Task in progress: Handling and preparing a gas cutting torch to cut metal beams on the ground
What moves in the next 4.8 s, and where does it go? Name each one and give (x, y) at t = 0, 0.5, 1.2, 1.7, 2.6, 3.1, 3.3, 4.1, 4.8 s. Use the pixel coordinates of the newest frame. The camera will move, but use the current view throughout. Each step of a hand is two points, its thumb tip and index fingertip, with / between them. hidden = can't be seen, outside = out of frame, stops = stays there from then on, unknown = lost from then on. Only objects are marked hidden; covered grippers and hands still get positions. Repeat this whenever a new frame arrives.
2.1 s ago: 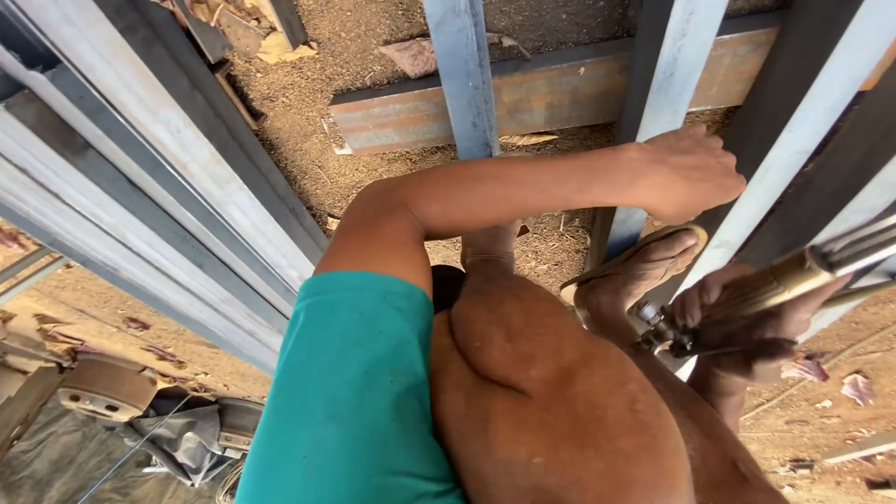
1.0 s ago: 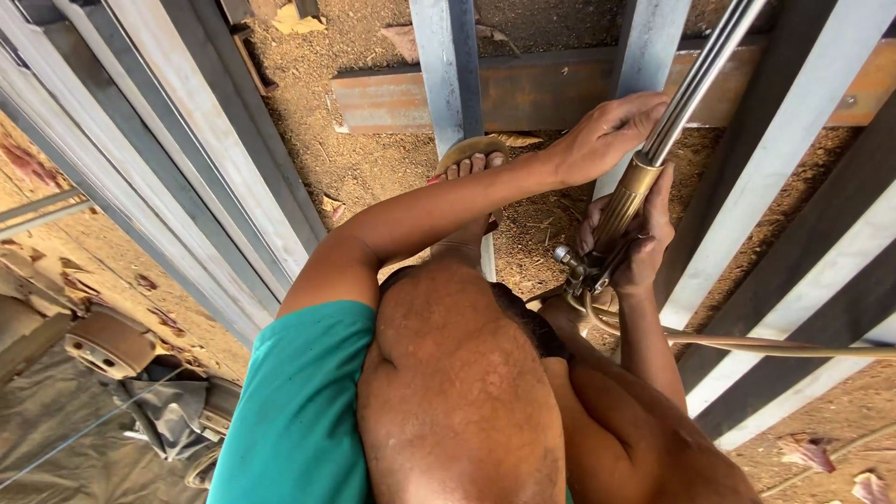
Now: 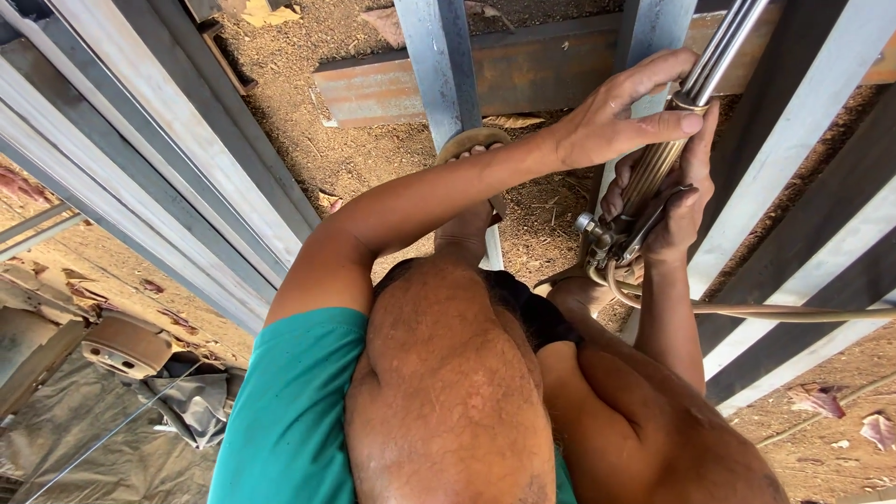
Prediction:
brass and steel gas cutting torch with hoses: (672, 133) (676, 126) (676, 114) (680, 115) (673, 112) stops
left hand: (695, 120)/(719, 71) (693, 140)/(713, 76) (691, 129)/(712, 74) stops
right hand: (694, 192)/(719, 107) (697, 186)/(722, 102) (689, 181)/(706, 90) (691, 185)/(713, 95) (688, 181)/(704, 90) (687, 182)/(709, 94) (689, 181)/(709, 89) stops

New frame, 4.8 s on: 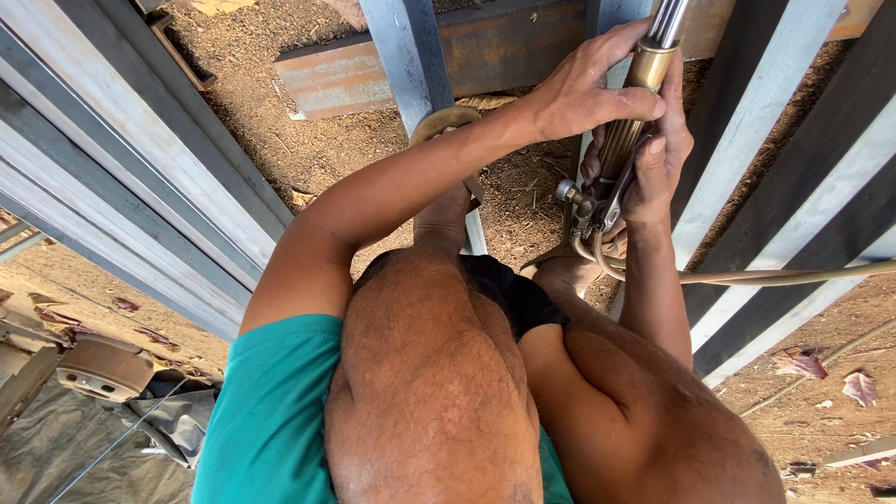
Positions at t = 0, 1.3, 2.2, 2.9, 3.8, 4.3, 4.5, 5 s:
left hand: (660, 102)/(676, 50) (657, 102)/(679, 34) (655, 102)/(669, 60) (656, 104)/(669, 60) (656, 105)/(662, 71) (655, 105)/(666, 66) (655, 104)/(666, 62) (654, 103)/(662, 71)

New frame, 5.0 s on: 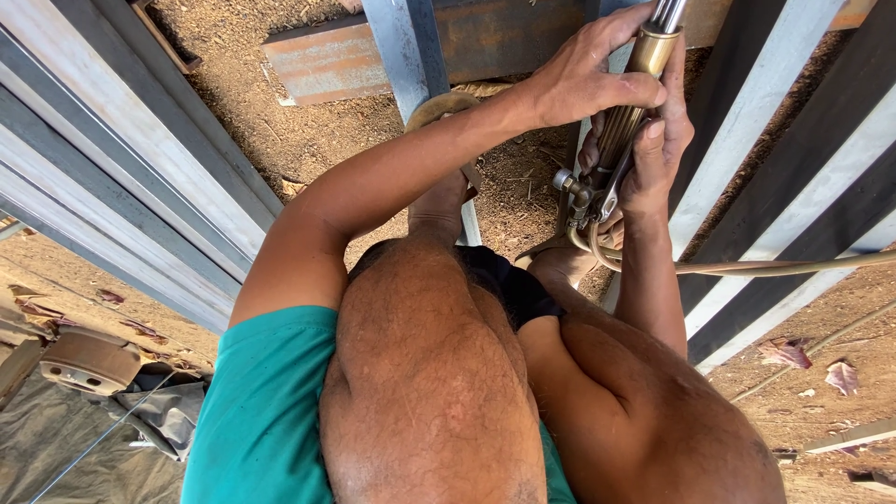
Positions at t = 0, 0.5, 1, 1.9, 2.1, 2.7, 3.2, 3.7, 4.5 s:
brass and steel gas cutting torch with hoses: (647, 62) (647, 62) (644, 62) (638, 62) (638, 62) (635, 62) (632, 63) stops
left hand: (660, 90)/(668, 57) (659, 91)/(668, 55) (659, 92)/(663, 59) (653, 93)/(658, 61) (651, 93)/(651, 63) (650, 94)/(647, 64) (648, 94)/(645, 64) (645, 95)/(646, 63) (640, 96)/(660, 49)
right hand: (657, 128)/(679, 37) (657, 128)/(676, 38) (654, 128)/(677, 40) (648, 130)/(668, 39) (648, 130)/(668, 39) (645, 132)/(665, 40) (642, 131)/(662, 37) stops

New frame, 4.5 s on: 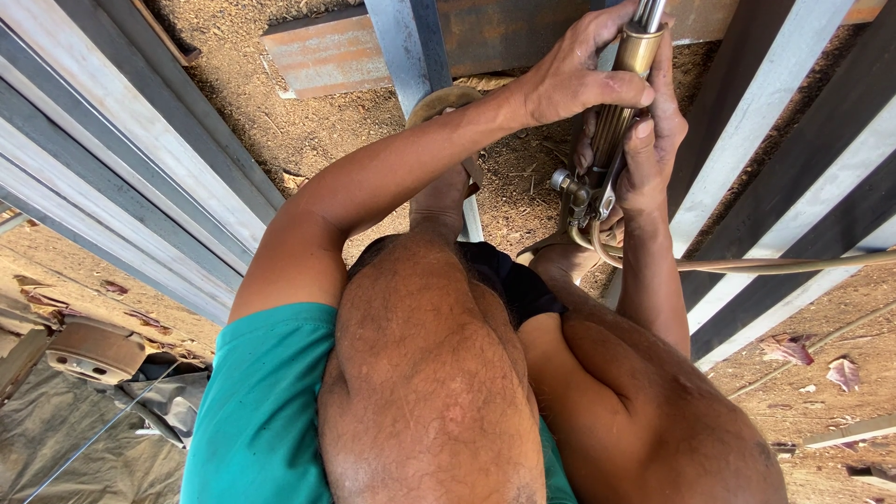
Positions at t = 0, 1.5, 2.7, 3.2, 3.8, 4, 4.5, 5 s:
brass and steel gas cutting torch with hoses: (633, 59) (637, 72) (885, 131) (828, 303) (668, 225) (604, 194) (401, 96) (377, 39)
left hand: (647, 91)/(668, 42) (648, 102)/(673, 36) (491, 271)/(487, 260) (388, 171)/(392, 174) (421, 63)/(413, 60) (440, 74)/(434, 68) (385, 59)/(383, 58) outside
right hand: (641, 126)/(665, 32) (642, 144)/(665, 49) outside (617, 232)/(630, 216) (621, 242)/(653, 234) (633, 266)/(626, 269) (368, 219)/(425, 82) (397, 104)/(426, 10)

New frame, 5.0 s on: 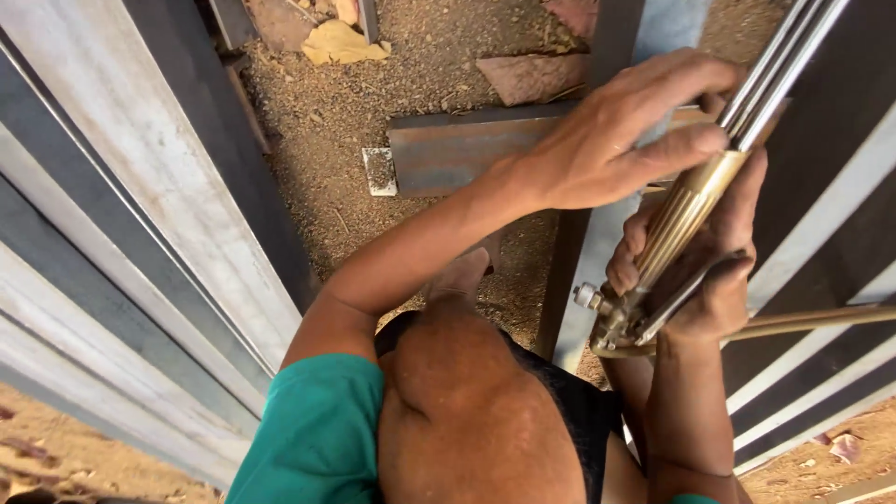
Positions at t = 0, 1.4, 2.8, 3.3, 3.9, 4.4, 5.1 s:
brass and steel gas cutting torch with hoses: (711, 179) (704, 164) (707, 156) stops
left hand: (711, 137)/(741, 101) (731, 161)/(719, 122) (736, 147)/(703, 129) (739, 148)/(705, 127) stops
right hand: (743, 259)/(760, 150) (734, 256)/(754, 158) (732, 249)/(751, 153) stops

